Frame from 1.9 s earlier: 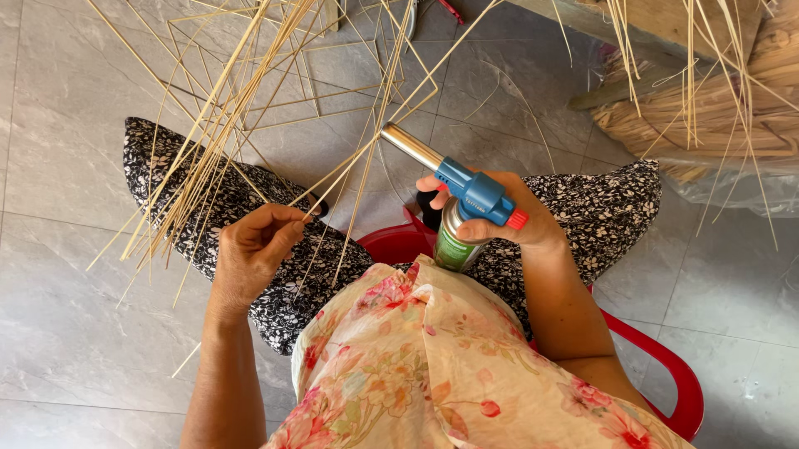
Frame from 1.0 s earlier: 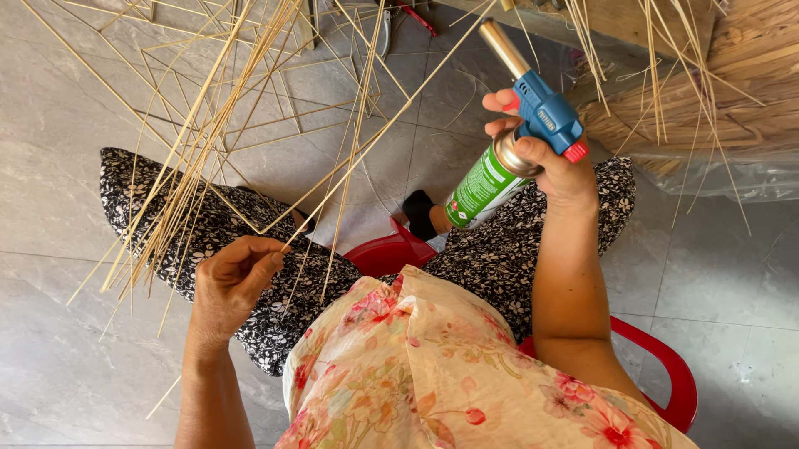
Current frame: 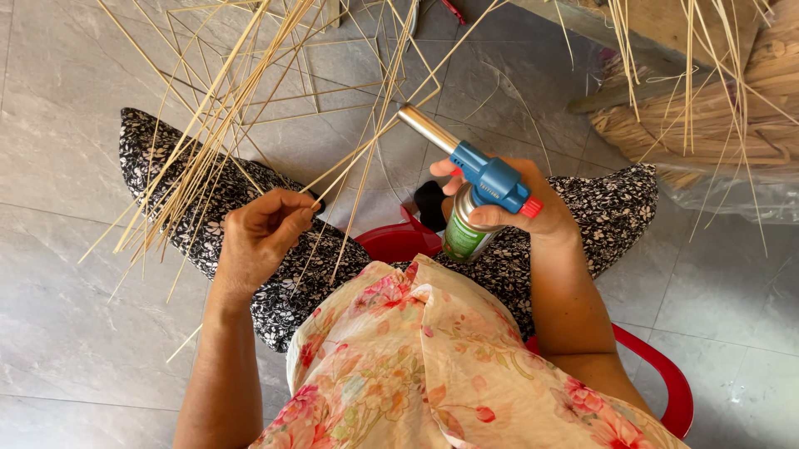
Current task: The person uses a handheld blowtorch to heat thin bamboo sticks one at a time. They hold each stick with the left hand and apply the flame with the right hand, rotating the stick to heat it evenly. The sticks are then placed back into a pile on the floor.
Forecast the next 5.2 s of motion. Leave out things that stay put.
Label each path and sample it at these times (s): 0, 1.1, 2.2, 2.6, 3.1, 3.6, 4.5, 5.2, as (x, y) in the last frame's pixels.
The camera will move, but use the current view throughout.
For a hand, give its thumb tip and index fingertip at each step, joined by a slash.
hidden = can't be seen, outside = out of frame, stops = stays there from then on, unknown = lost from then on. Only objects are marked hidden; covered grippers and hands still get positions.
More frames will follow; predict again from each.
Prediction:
blue blowtorch with green gas canister: (478, 196) (432, 200) (471, 186) (456, 209) (451, 167) (472, 190) (448, 203) (461, 178)
thin bamboo stick: (340, 177) (404, 140) (367, 139) (366, 140) (409, 152) (364, 143) (385, 145) (375, 147)
left hand: (307, 209)/(313, 206) (375, 180)/(378, 174) (342, 178)/(347, 173) (345, 176)/(351, 168) (375, 194)/(381, 182) (339, 179)/(344, 172) (361, 182)/(370, 170) (347, 188)/(355, 181)
right hand: (470, 221)/(450, 172) (423, 225)/(406, 164) (466, 210)/(449, 156) (452, 238)/(428, 179) (443, 188)/(426, 129) (467, 218)/(447, 153) (445, 228)/(427, 162) (458, 208)/(438, 141)

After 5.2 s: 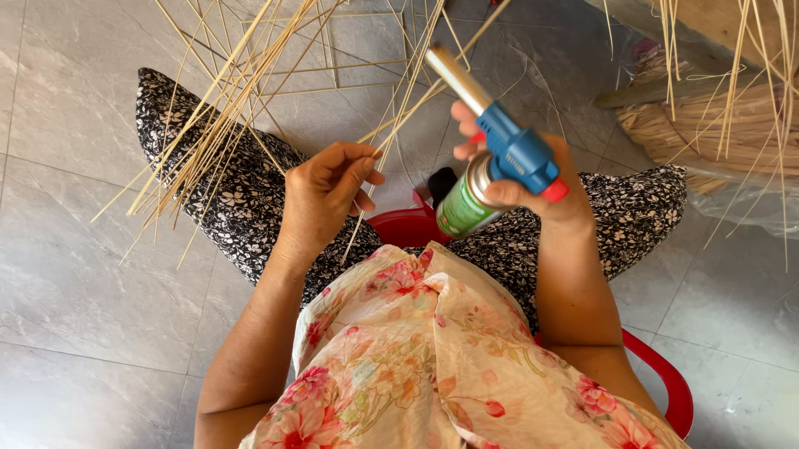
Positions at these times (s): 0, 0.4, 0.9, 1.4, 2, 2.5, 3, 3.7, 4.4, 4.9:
blue blowtorch with green gas canister: (493, 165) (490, 185) (473, 192) (508, 123) (483, 203) (489, 191) (513, 173) (521, 172) (527, 174) (520, 179)
thin bamboo stick: (402, 122) (393, 118) (408, 124) (423, 130) (391, 113) (376, 109) (234, 91) hidden hidden hidden
thin bamboo stick: hidden hidden hidden hidden hidden hidden hidden hidden (355, 89) (290, 116)
left hand: (368, 163)/(376, 156) (366, 150)/(375, 144) (381, 157)/(391, 147) (379, 172)/(388, 168) (368, 144)/(375, 139) (344, 149)/(352, 144) (187, 170)/(196, 166) (222, 168)/(218, 160) (354, 102)/(346, 99) (264, 188)/(269, 176)
right hand: (487, 196)/(473, 123) (483, 217)/(466, 154) (471, 220)/(458, 140) (497, 142)/(494, 69) (481, 237)/(455, 179) (484, 218)/(465, 157) (507, 193)/(499, 135) (515, 192)/(510, 136) (518, 190)/(513, 138) (517, 201)/(508, 144)

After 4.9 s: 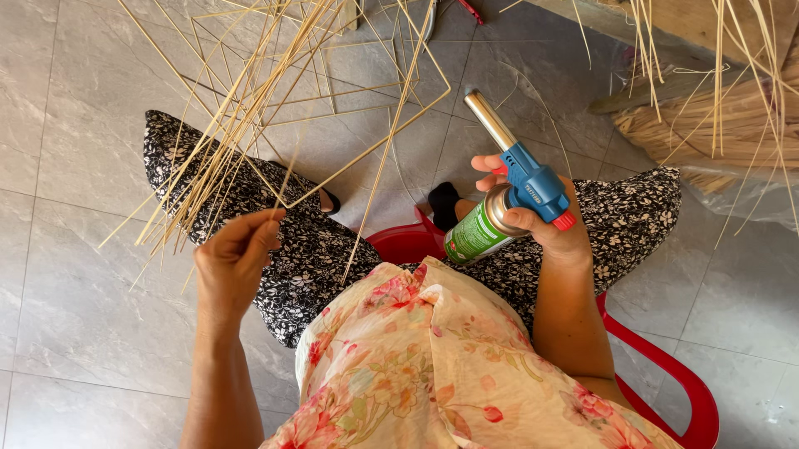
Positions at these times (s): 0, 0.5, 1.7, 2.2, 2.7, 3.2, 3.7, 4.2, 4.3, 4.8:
blue blowtorch with green gas canister: (509, 197) (488, 185) (590, 142) (579, 153) (574, 155) (517, 202) (518, 193) (508, 196) (517, 188) (468, 183)
thin bamboo stick: (295, 156) (431, 186) (384, 165) (379, 171) (373, 170) (366, 175) (362, 181) (365, 179) (366, 178) (423, 173)
left hand: (274, 222)/(279, 210) (345, 260)/(353, 248) (315, 232)/(320, 218) (318, 231)/(322, 215) (317, 227)/(322, 212) (320, 223)/(325, 210) (326, 218)/(332, 207) (342, 205)/(346, 197) (344, 204)/(349, 196) (391, 205)/(397, 194)
right hand: (508, 218)/(497, 165) (483, 209)/(469, 146) (591, 149)/(591, 88) (579, 166)/(574, 107) (572, 170)/(566, 109) (511, 228)/(492, 170) (514, 216)/(496, 159) (504, 221)/(488, 165) (512, 211)/(501, 156) (464, 206)/(449, 146)

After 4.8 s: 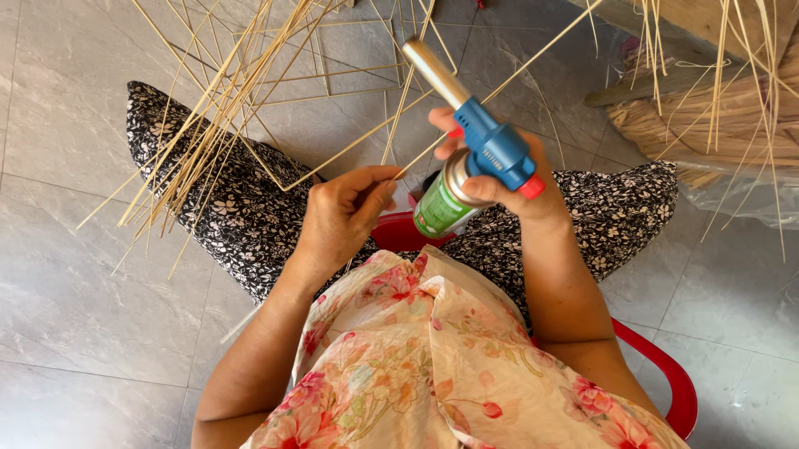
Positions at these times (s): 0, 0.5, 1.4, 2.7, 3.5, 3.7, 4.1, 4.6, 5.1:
blue blowtorch with green gas canister: (472, 166) (508, 174) (488, 199) (495, 198) (497, 199) (523, 165) (492, 155) (509, 176) (488, 210)
thin bamboo stick: (422, 153) (373, 139) (375, 137) (384, 133) (385, 133) (397, 133) (433, 147) (396, 135) (389, 130)
left hand: (387, 186)/(394, 174) (343, 176)/(348, 166) (348, 171)/(353, 159) (356, 165)/(361, 153) (361, 164)/(367, 152) (368, 168)/(374, 155) (400, 177)/(406, 165) (366, 163)/(373, 155) (367, 155)/(373, 146)
right hand: (467, 190)/(453, 125) (503, 203)/(487, 133) (487, 228)/(466, 167) (491, 229)/(472, 164) (494, 228)/(474, 165) (521, 187)/(514, 116) (488, 172)/(480, 108) (503, 197)/(495, 130) (482, 239)/(463, 179)

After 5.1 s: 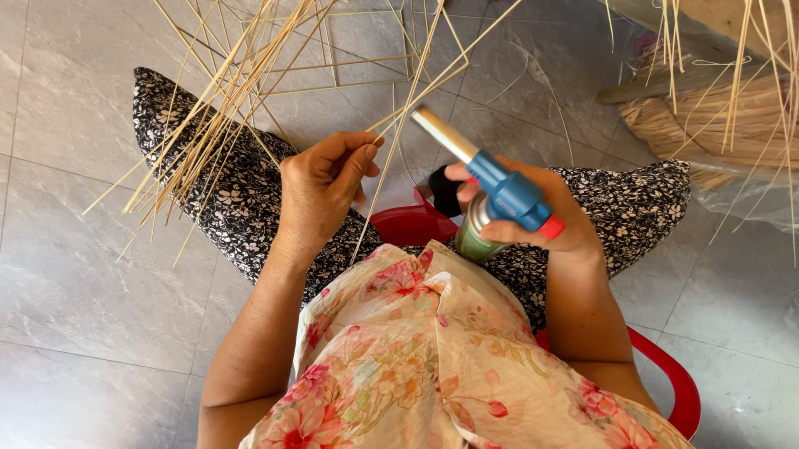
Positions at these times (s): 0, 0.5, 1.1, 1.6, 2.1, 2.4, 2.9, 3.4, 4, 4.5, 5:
blue blowtorch with green gas canister: (493, 206) (501, 177) (499, 174) (499, 190) (492, 194) (521, 176) (552, 176) (545, 179) (544, 178) (534, 177) (491, 154)
thin bamboo stick: (395, 122) (426, 129) (411, 121) (393, 120) (376, 115) (271, 82) hidden hidden hidden hidden hidden
thin bamboo stick: hidden hidden hidden hidden hidden hidden hidden (422, 64) (407, 71) (350, 129) (385, 170)
left hand: (371, 148)/(377, 139) (395, 164)/(407, 162) (384, 162)/(395, 155) (373, 155)/(385, 149) (351, 154)/(362, 146) (246, 152)/(255, 143) (229, 164)/(218, 162) (398, 131)/(384, 135) (375, 137)/(365, 139) (308, 228)/(311, 227) (312, 276)/(316, 273)
right hand: (486, 235)/(468, 174) (497, 208)/(485, 136) (493, 204)/(479, 134) (493, 219)/(472, 156) (486, 221)/(468, 159) (517, 197)/(508, 143) (548, 189)/(548, 133) (537, 193)/(536, 139) (537, 192)/(535, 139) (533, 195)/(525, 137) (487, 175)/(471, 110)

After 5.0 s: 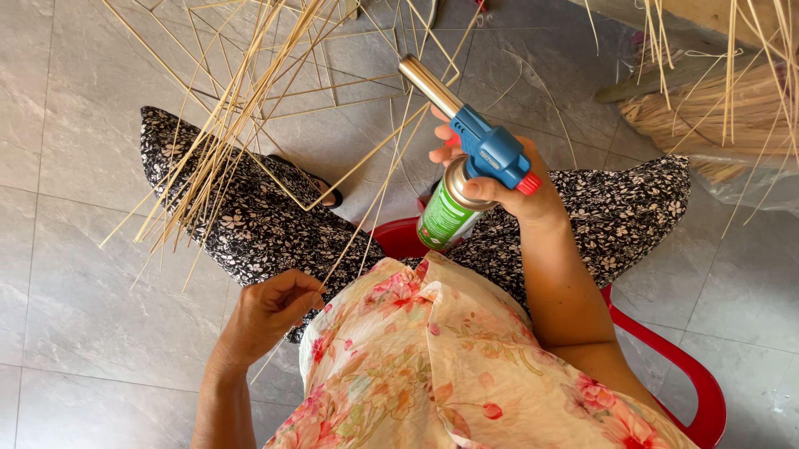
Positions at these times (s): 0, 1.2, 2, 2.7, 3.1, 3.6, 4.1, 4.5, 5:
blue blowtorch with green gas canister: (472, 170) (469, 168) (540, 170) (559, 162) (578, 136) (588, 126) (513, 197) (489, 221) (492, 218)
thin bamboo stick: (381, 191) (407, 199) (379, 158) (379, 160) (381, 160) (377, 160) (372, 160) (381, 154) (391, 151)
left hand: (317, 298)/(322, 295) (304, 287)/(314, 281) (330, 221)/(338, 211) (327, 225)/(335, 215) (324, 227)/(333, 216) (325, 224)/(334, 213) (333, 209)/(340, 199) (352, 194)/(359, 186) (368, 183)/(374, 175)
right hand: (468, 191)/(449, 130) (451, 192)/(452, 129) (537, 188)/(532, 129) (556, 176)/(549, 114) (578, 142)/(572, 87) (591, 130)/(583, 75) (508, 221)/(487, 168) (483, 252)/(456, 196) (487, 246)/(463, 190)

